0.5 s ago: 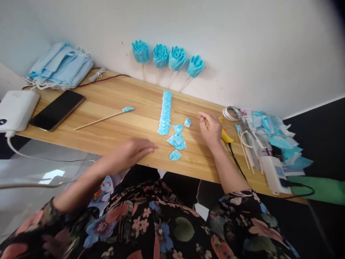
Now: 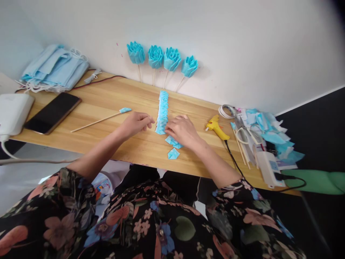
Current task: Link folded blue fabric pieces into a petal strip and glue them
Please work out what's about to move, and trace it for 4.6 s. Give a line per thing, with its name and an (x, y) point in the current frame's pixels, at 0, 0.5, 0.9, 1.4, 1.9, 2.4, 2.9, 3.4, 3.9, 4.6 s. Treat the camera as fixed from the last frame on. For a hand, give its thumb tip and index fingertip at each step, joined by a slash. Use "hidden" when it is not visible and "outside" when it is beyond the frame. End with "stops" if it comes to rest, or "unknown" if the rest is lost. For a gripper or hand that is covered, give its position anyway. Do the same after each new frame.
blue fabric petal strip: (162, 113) (163, 111) (166, 103) (167, 102) (168, 102) stops
yellow hot glue gun: (216, 127) (216, 127) (216, 127) (216, 124) (219, 113) (194, 120) (191, 123) (190, 123) (192, 124) (194, 123)
left hand: (153, 120)/(153, 126) (159, 120)/(158, 129) (166, 106)/(167, 110) (166, 106)/(167, 107) (171, 108)/(168, 109) (172, 109)/(171, 111) stops
right hand: (165, 131)/(167, 133) (167, 125)/(167, 128) (211, 115)/(207, 112) (215, 130)/(217, 127) (220, 119)/(206, 119) (190, 128)/(186, 131) (187, 130)/(185, 133) (186, 130)/(185, 134) (187, 130)/(186, 134) (189, 129)/(188, 132)

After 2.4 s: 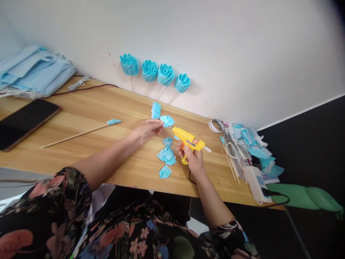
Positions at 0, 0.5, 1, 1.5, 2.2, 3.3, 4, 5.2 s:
yellow hot glue gun: (187, 140) (184, 141) (183, 141) (184, 141) (187, 140) (207, 150) stops
folded blue fabric petal: (176, 137) (176, 137) (176, 137) (176, 137) (176, 137) (176, 137) (172, 130) (169, 125)
left hand: (164, 123)/(163, 125) (165, 124)/(163, 126) (165, 124)/(163, 126) (165, 124)/(163, 126) (165, 123)/(162, 125) (160, 119)/(159, 119) (163, 120)/(161, 121) (165, 119)/(164, 126)
right hand: (183, 145)/(178, 146) (180, 146)/(177, 148) (179, 146)/(177, 150) (179, 145)/(178, 149) (181, 144)/(180, 147) (201, 140)/(198, 135) (176, 126)/(178, 128) (173, 122)/(172, 124)

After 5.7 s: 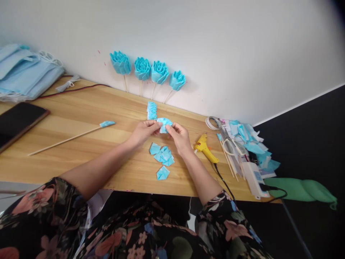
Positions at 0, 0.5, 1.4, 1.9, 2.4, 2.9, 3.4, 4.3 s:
blue fabric petal strip: (157, 117) (158, 119) (158, 119) (158, 119) (164, 119) (161, 130) (152, 115) (150, 103)
folded blue fabric petal: (164, 128) (165, 131) (165, 133) (165, 133) (175, 128) (173, 142) (162, 136) (158, 131)
left hand: (164, 122)/(159, 131) (166, 128)/(160, 132) (165, 129)/(158, 133) (166, 129)/(159, 134) (155, 118)/(158, 124) (155, 117)/(157, 116) unknown
right hand: (167, 124)/(170, 132) (167, 126)/(171, 135) (167, 128)/(170, 115) (167, 128)/(170, 116) (178, 124)/(177, 113) (174, 136)/(167, 121) (163, 133)/(160, 123) (160, 128)/(157, 123)

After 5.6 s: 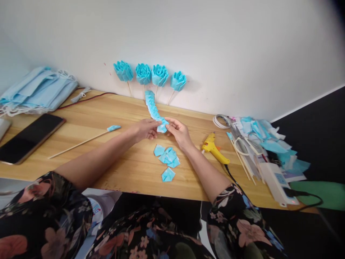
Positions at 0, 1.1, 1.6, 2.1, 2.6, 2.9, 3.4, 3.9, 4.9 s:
blue fabric petal strip: (154, 112) (157, 119) (158, 121) (159, 122) (162, 124) (161, 124) (162, 127) (163, 127) (161, 124)
folded blue fabric petal: (162, 128) (163, 135) hidden hidden hidden hidden hidden hidden hidden
left hand: (164, 122)/(161, 128) (164, 128)/(159, 134) (163, 127)/(158, 130) (164, 128)/(160, 131) (164, 126)/(160, 134) (162, 123)/(159, 128) (163, 127)/(161, 130) (162, 128)/(160, 130) (162, 125)/(157, 128)
right hand: (165, 125)/(163, 119) (164, 126)/(167, 113) (167, 124)/(167, 115) (164, 126)/(165, 116) (166, 125)/(168, 114) (163, 128)/(166, 115) (163, 126)/(165, 116) (165, 125)/(165, 116) (167, 126)/(167, 126)

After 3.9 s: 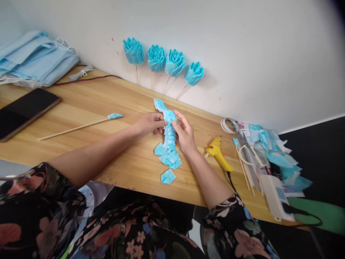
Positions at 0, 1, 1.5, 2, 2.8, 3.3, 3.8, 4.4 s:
blue fabric petal strip: (169, 122) (167, 119) (167, 120) (168, 120) (168, 119) (168, 119) (170, 117) (168, 114)
right hand: (172, 121)/(173, 111) (173, 122)/(173, 122) (170, 124)/(169, 126) (171, 123)/(173, 116) (177, 119)/(179, 108) (174, 121)/(178, 111) (171, 122)/(176, 111) (171, 123)/(176, 109)

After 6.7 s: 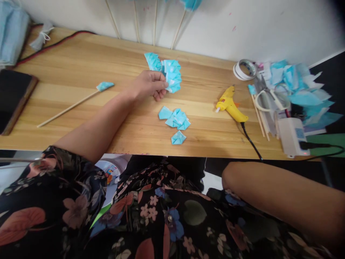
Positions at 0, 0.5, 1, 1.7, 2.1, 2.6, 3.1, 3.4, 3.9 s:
blue fabric petal strip: (168, 71) (169, 71) (165, 64) (159, 54) (153, 47) (151, 44) (153, 50) stops
yellow hot glue gun: (230, 105) (230, 105) (230, 105) (240, 90) (237, 46) (198, 61) (189, 72) stops
left hand: (171, 84)/(164, 88) (171, 84)/(164, 88) (170, 73)/(161, 80) (160, 60)/(154, 67) (152, 48)/(148, 59) (153, 55)/(151, 61) (152, 58)/(151, 66) (153, 58)/(151, 66) (153, 57)/(152, 63)

